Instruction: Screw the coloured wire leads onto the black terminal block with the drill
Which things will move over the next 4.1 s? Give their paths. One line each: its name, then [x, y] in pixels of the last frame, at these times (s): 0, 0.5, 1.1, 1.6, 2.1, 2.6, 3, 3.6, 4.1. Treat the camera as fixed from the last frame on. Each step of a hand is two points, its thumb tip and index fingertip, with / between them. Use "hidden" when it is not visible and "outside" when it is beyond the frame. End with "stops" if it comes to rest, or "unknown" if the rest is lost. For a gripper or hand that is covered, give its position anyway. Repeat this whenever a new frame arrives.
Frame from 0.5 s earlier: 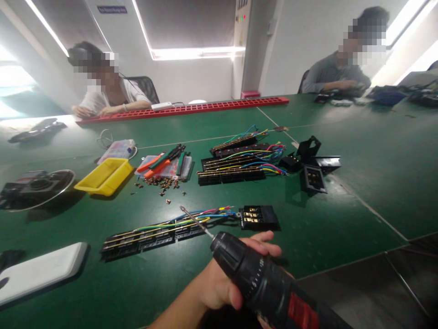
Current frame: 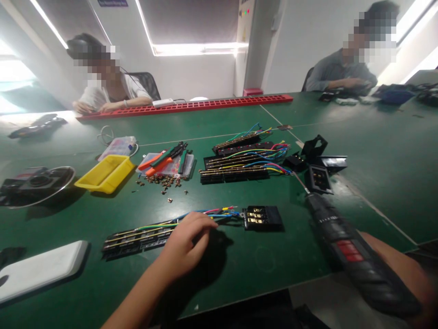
left hand: [208, 228]/[217, 226] [204, 225]/[209, 211] [215, 218]/[216, 213] [215, 214]/[215, 214] [213, 207]/[211, 208] [214, 208]/[215, 211] [203, 212]/[205, 213] stops

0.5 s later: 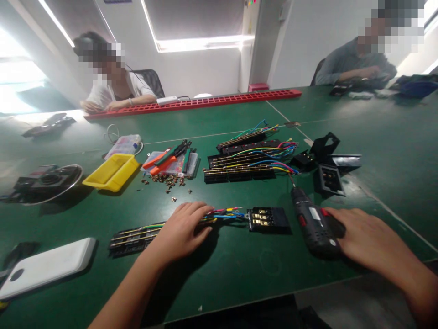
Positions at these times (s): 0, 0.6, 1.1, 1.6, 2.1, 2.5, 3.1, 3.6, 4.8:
left hand: [208, 226]/[213, 212] [219, 219]/[220, 214] [219, 215]/[219, 215] [217, 208]/[214, 209] [218, 209]/[218, 211] [207, 213]/[209, 214] stops

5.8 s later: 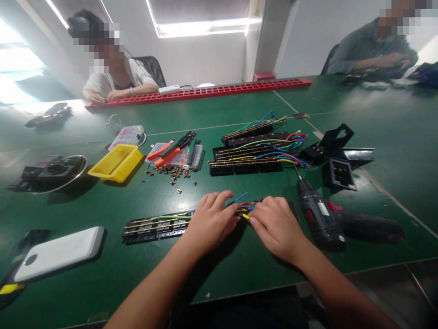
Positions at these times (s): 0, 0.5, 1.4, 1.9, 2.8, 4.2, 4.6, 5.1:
black terminal block with brass contacts: [281, 210] [280, 209] [278, 209] [276, 209] [274, 210] stops
left hand: [236, 217]/[240, 207] [239, 218]/[242, 214] [242, 219]/[248, 215] [236, 219]/[240, 215] [232, 221]/[235, 217] [221, 214]/[233, 205] [198, 199]/[199, 201] [195, 229]/[195, 209]
right hand: [253, 217]/[252, 225] [255, 220]/[251, 225] [254, 221]/[252, 225] [260, 221]/[255, 223] [251, 223]/[250, 226] [252, 223]/[249, 225] [249, 220]/[251, 226] [258, 227]/[251, 224]

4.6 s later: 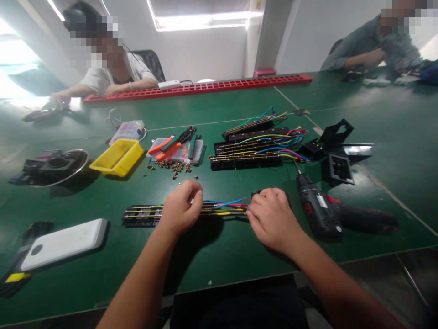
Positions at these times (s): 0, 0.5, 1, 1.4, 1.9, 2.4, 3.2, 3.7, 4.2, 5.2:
black terminal block with brass contacts: [270, 202] [271, 201] [269, 203] [270, 210] [278, 223] [270, 220] [266, 216] stops
left hand: [200, 192]/[201, 194] [196, 221]/[197, 202] [201, 218]/[203, 200] [230, 217]/[234, 210] [227, 222]/[237, 213] [223, 227]/[238, 218] [221, 210]/[236, 207] [183, 195]/[190, 193] [193, 209]/[198, 204] [157, 209]/[161, 200]
right hand: [250, 212]/[252, 218] [258, 218]/[252, 216] [276, 211]/[268, 191] [280, 218]/[269, 200] [290, 231]/[275, 214] [279, 227]/[264, 211] [276, 225]/[261, 207] stops

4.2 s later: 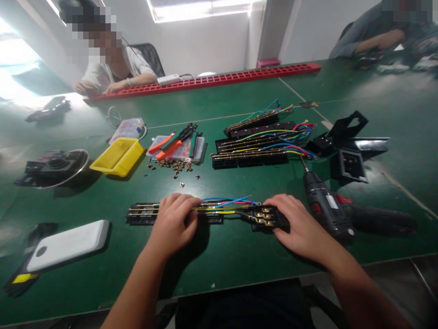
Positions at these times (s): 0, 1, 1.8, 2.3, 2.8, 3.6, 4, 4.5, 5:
left hand: [194, 211]/[199, 205] [158, 211]/[161, 201] [175, 206]/[179, 206] [187, 207]/[182, 207] [181, 206]/[187, 202] [233, 214]/[237, 204] [231, 214]/[234, 208] [224, 223]/[231, 221] [232, 220]/[238, 210]

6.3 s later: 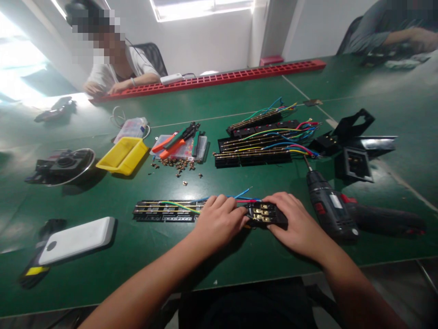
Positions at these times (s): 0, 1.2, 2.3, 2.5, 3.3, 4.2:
black terminal block with brass contacts: [268, 214] [267, 213] [266, 221] [264, 222] [259, 225] [269, 221]
left hand: [247, 217]/[244, 212] [248, 215]/[248, 212] [239, 214]/[238, 221] [241, 215]/[238, 223] [238, 218]/[237, 226] [242, 223]/[247, 216]
right hand: [274, 221]/[263, 204] [274, 221]/[264, 203] [261, 215]/[255, 213] [257, 216]/[253, 215] [248, 218]/[253, 222] [279, 227]/[267, 210]

